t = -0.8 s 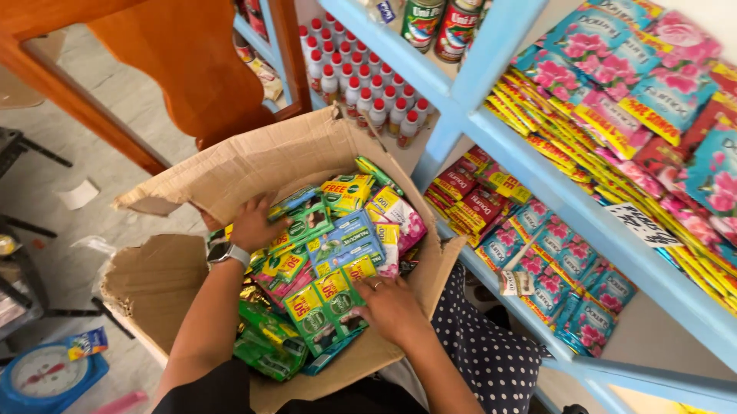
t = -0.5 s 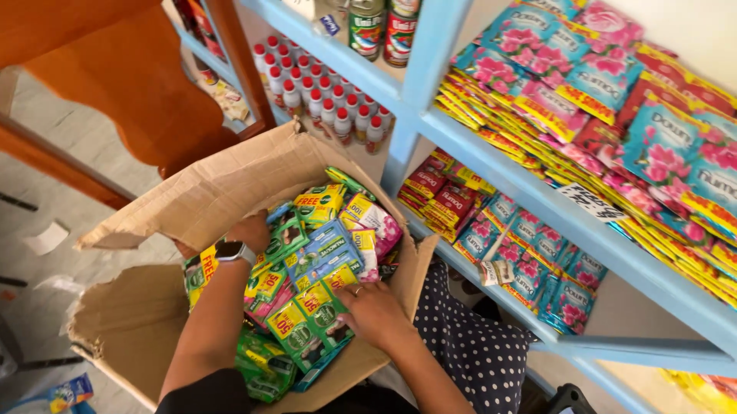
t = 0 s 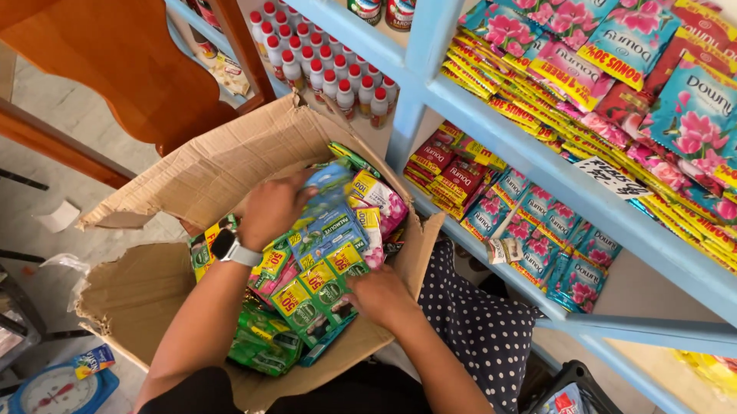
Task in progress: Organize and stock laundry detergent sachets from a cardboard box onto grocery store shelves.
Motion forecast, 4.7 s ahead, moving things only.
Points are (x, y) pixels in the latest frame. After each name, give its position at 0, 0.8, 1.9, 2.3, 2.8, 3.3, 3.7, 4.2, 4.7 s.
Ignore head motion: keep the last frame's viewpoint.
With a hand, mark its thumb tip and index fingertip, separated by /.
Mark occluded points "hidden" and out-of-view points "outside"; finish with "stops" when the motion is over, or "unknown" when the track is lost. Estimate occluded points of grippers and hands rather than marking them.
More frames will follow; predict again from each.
red Downy sachet strip: hidden hidden (404, 224) (422, 266) (485, 291) outside outside outside outside
blue Palmolive sachet pack with yellow promo band: (326, 184) (370, 227) (342, 191) stops
left hand: (316, 196)/(314, 175) (361, 264)/(350, 219) (399, 216)/(405, 209) (415, 374)/(431, 361) (470, 298)/(497, 265) outside outside outside (659, 243)/(713, 176)
right hand: (347, 299)/(355, 292) (348, 300)/(360, 295) (447, 223)/(442, 203) (437, 261)/(420, 248) (490, 297)/(504, 264) outside outside outside (603, 300)/(621, 268)

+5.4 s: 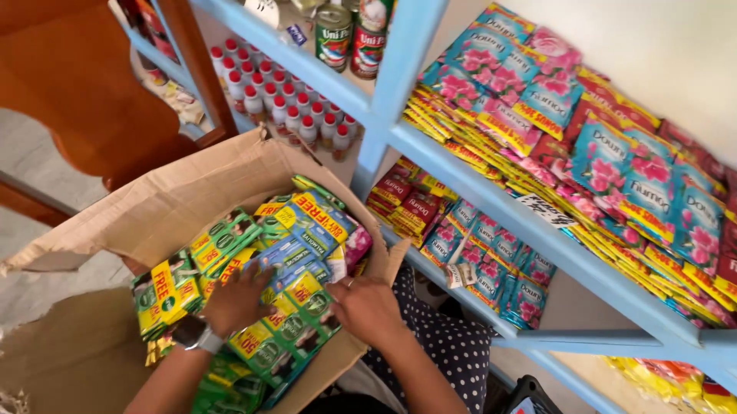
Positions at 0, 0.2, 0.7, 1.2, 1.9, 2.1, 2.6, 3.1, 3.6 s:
green and yellow Palmolive sachet strip: (286, 325) (284, 328) (296, 253) (326, 263) (425, 311) (507, 337) outside (728, 209) (723, 190)
left hand: (276, 314)/(269, 268) (285, 313)/(274, 270) (294, 274)/(288, 251) (307, 266)/(304, 236) (365, 312)/(391, 258) (425, 320)/(470, 268) (687, 195)/outside (703, 191)/(692, 151) (697, 198)/(695, 164)
right hand: (335, 309)/(331, 292) (332, 309)/(330, 295) (354, 287)/(362, 264) (354, 294)/(355, 261) (423, 321)/(443, 280) (483, 344)/(515, 306) (731, 341)/outside outside (707, 228)/(732, 216)

